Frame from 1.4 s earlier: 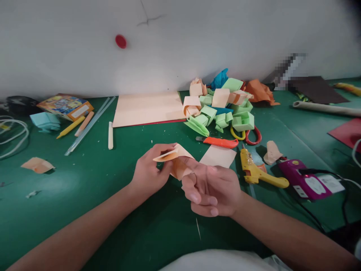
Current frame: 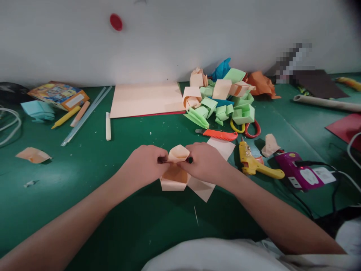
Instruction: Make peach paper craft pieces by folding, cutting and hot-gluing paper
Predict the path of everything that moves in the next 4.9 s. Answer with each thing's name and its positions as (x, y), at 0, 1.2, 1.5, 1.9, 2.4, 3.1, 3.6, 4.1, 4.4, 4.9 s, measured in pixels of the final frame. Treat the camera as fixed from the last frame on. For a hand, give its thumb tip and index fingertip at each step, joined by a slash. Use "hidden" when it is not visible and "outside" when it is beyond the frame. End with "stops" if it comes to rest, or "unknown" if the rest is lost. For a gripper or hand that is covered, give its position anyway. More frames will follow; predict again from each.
folded peach paper piece: (176, 167) (178, 170) (179, 172) (181, 170) (182, 175) (181, 178) (181, 180) (182, 182) (182, 183) (182, 185)
left hand: (170, 161)/(158, 169) (165, 163)/(170, 167) (170, 167)/(175, 163) (180, 164)/(179, 159) (173, 165)/(176, 168) (162, 174)/(169, 177) (163, 171)/(163, 180) (166, 170)/(166, 178) (166, 169)/(167, 179) (163, 172)/(166, 180)
right hand: (181, 163)/(188, 166) (190, 159)/(185, 161) (191, 158)/(189, 162) (192, 156)/(189, 161) (186, 163)/(185, 162) (185, 164)/(185, 168) (186, 166)/(187, 173) (184, 166)/(183, 171) (186, 167)/(185, 172) (186, 170)/(186, 175)

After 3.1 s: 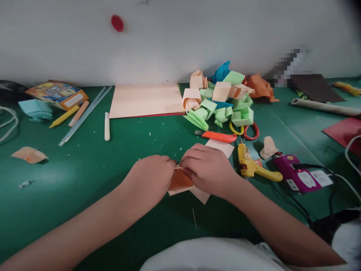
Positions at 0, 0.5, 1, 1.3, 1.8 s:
folded peach paper piece: (180, 180) (180, 182) (181, 184) (181, 185) (181, 187)

